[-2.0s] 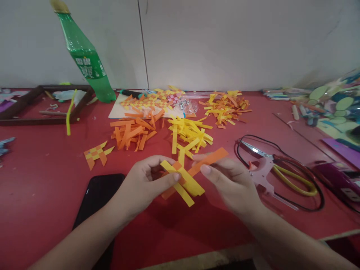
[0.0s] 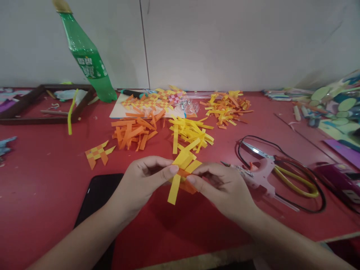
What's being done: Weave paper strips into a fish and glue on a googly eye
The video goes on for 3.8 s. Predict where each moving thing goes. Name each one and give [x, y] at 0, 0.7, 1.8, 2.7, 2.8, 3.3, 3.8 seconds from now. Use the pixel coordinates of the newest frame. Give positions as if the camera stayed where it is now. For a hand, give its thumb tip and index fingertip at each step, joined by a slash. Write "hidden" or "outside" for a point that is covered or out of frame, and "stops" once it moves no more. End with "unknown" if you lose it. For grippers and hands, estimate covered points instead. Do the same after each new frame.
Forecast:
yellow and orange woven paper strip piece: [183, 173] [185, 171] [180, 180] [181, 175] [181, 175] [181, 170] [177, 164]
left hand: [179, 167]/[175, 166] [179, 168]/[175, 170] [189, 182]/[192, 176] [186, 176]/[186, 173] [185, 175]/[185, 174] [178, 183]/[179, 164] [178, 166]/[173, 164]
right hand: [188, 176]/[191, 181] [195, 169]/[195, 173] [189, 179]/[191, 185] [191, 175]/[194, 180] [191, 175]/[194, 180] [191, 171]/[194, 176] [187, 178]/[190, 177]

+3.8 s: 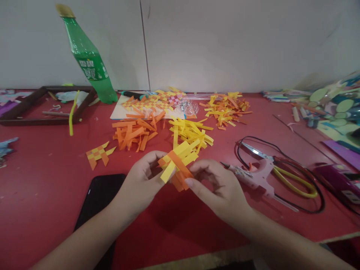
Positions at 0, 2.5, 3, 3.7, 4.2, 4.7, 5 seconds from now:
yellow and orange woven paper strip piece: [177, 164] [177, 156] [182, 161] [183, 165] [181, 164] [180, 161] [179, 161]
pink hot glue gun: [259, 176] [253, 174] [224, 181] [226, 182] [227, 180] stops
left hand: [179, 166]/[174, 164] [167, 161]/[164, 155] [174, 166]/[172, 163] [179, 169]/[177, 165] [177, 170]/[175, 164] [175, 168]/[173, 162] [174, 166]/[172, 161]
right hand: [187, 178]/[190, 177] [227, 163]/[223, 159] [217, 175]/[214, 170] [220, 178]/[215, 172] [222, 178]/[220, 174] stops

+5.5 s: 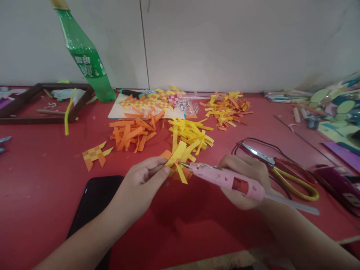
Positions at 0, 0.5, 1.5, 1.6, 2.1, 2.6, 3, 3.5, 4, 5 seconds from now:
yellow and orange woven paper strip piece: [177, 161] [177, 160] [181, 171] [180, 172] [181, 171] [179, 168] [185, 187] [180, 189] [181, 189] [180, 166]
pink hot glue gun: [227, 180] [227, 178] [255, 180] [258, 180] stops
left hand: [173, 166]/[171, 162] [171, 164]/[171, 161] [178, 175]/[170, 169] [179, 178]/[173, 173] [179, 174]/[172, 168] [176, 166]/[176, 170] [184, 188]/[185, 182] [180, 176]/[184, 177] [177, 171]/[183, 170] [171, 163]/[171, 159]
right hand: [221, 177]/[223, 178] [222, 177]/[226, 178] [206, 209]/[213, 180] [178, 215]/[191, 179] [193, 176]/[196, 177] [181, 190]/[179, 192] [192, 179]/[193, 160] [197, 189]/[189, 188] [198, 196]/[187, 195] [194, 179]/[198, 172]

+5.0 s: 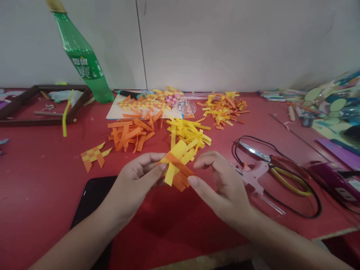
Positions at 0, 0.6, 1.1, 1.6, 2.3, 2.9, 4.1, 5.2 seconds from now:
yellow and orange woven paper strip piece: [178, 164] [177, 168] [177, 169] [178, 175] [180, 182] [173, 166] [168, 162] [169, 167]
pink hot glue gun: [253, 176] [253, 176] [253, 176] [253, 176] [253, 176] [253, 176] [245, 161] [214, 181]
left hand: [169, 162]/[169, 158] [171, 164]/[173, 165] [176, 171]/[173, 170] [180, 178]/[180, 177] [181, 181]/[184, 182] [169, 162]/[169, 161] [168, 159]/[160, 156] [169, 163]/[168, 159]
right hand: [191, 177]/[195, 170] [184, 172]/[184, 177] [185, 173]/[187, 172] [184, 177]/[185, 182] [184, 185]/[183, 188] [201, 166]/[200, 163] [224, 157]/[222, 151] [214, 167]/[207, 167]

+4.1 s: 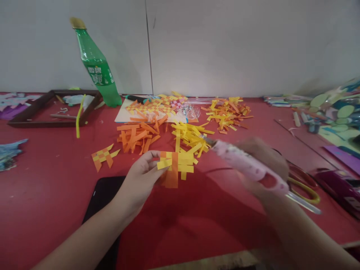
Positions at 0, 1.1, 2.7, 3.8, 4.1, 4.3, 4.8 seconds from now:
yellow and orange woven paper strip piece: [174, 164] [175, 169] [173, 164] [177, 167] [182, 167] [182, 168] [184, 171]
pink hot glue gun: [247, 165] [217, 184] [253, 181] stops
left hand: [173, 162]/[166, 158] [174, 165]/[173, 161] [169, 162]/[161, 159] [179, 176]/[166, 168] [185, 175]/[182, 166] [185, 179]/[184, 171] [183, 187]/[184, 185]
right hand: [227, 161]/[225, 155] [217, 170]/[210, 170] [259, 174]/[245, 171] [183, 181]/[176, 180] [190, 183]/[183, 184] [188, 186]/[182, 188] [193, 176]/[191, 177]

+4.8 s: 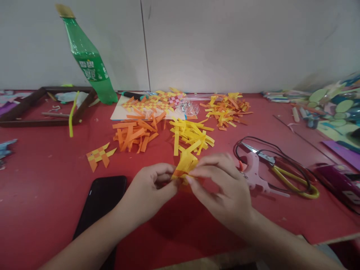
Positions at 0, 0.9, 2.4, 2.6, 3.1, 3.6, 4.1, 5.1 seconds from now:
yellow and orange woven paper strip piece: [183, 170] [187, 180] [182, 174] [191, 159] [173, 174] [179, 168] [182, 172] [167, 161]
pink hot glue gun: [253, 176] [253, 176] [253, 176] [253, 176] [253, 176] [253, 176] [253, 176] [255, 169]
left hand: [183, 187]/[184, 184] [186, 178]/[185, 184] [182, 169]/[175, 173] [174, 156]/[168, 164] [177, 165]/[174, 158] [180, 168]/[172, 158] [183, 171]/[177, 170] [168, 156]/[161, 160]
right hand: [193, 175]/[191, 176] [191, 173]/[202, 173] [200, 166]/[207, 160] [202, 169]/[205, 168] [189, 182]/[192, 172] [197, 163]/[201, 171] [197, 166]/[203, 158] [259, 160]/[252, 157]

